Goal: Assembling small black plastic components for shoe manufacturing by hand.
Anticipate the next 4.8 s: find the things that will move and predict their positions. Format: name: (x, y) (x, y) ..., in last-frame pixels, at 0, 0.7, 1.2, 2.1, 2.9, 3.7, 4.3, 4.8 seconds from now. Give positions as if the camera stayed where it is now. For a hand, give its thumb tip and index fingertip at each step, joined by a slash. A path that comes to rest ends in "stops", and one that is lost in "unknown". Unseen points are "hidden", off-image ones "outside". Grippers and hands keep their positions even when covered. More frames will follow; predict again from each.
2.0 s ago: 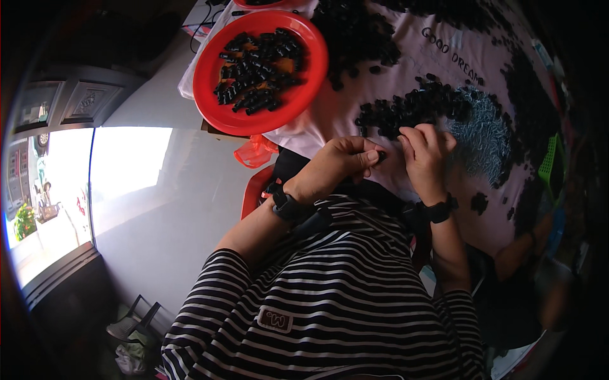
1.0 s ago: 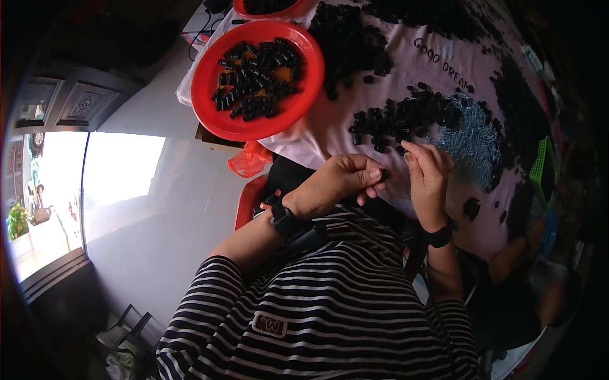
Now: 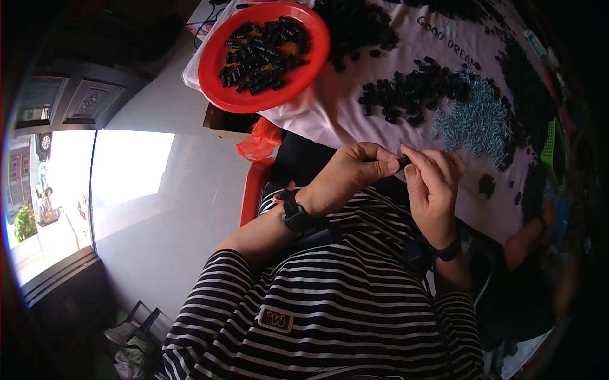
small black plastic piece: (401, 163) (403, 177) (401, 181) (395, 157) (385, 142) hidden hidden hidden
left hand: (396, 162)/(399, 166) (399, 167)/(400, 174) (400, 173)/(398, 187) (389, 152)/(395, 162) (379, 142)/(393, 144) (380, 128)/(396, 124) (346, 109)/(357, 116) (339, 83)/(346, 63)
right hand: (407, 167)/(407, 151) (395, 184)/(406, 166) (397, 183)/(405, 175) (422, 151)/(425, 135) (435, 138)/(434, 133) (440, 139)/(441, 136) stops

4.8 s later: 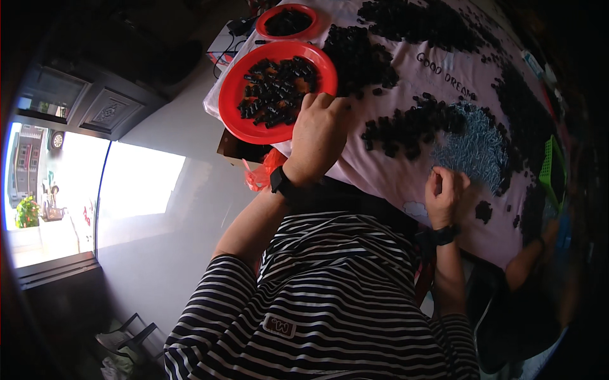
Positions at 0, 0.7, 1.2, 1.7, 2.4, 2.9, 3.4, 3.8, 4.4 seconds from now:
left hand: (345, 120)/(351, 102) (363, 129)/(362, 118) (390, 122)/(391, 115) (392, 127)/(398, 120) (380, 130)/(383, 123) (381, 127)/(380, 120) (370, 127)/(372, 116) (369, 127)/(371, 116) (390, 120)/(404, 113)
right hand: (435, 174)/(436, 168) (432, 173)/(430, 158) (404, 142)/(407, 115) (410, 136)/(409, 124) (399, 103)/(399, 96) (406, 136)/(407, 126) (414, 118)/(414, 109) (415, 105)/(412, 95) (427, 126)/(424, 115)

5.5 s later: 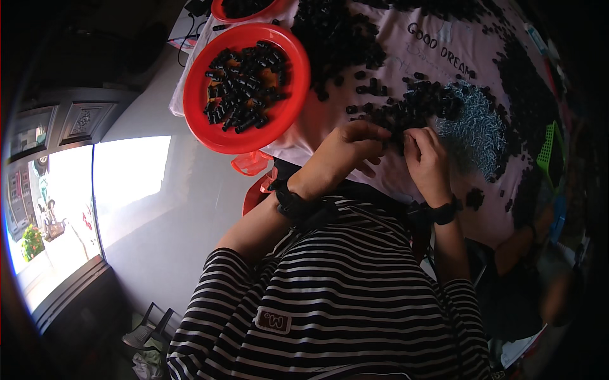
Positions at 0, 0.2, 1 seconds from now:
left hand: (378, 145)/(381, 131) (379, 164)/(385, 162) (379, 167)/(377, 172)
right hand: (408, 141)/(408, 130) (394, 142)/(395, 121) (392, 143)/(391, 120)

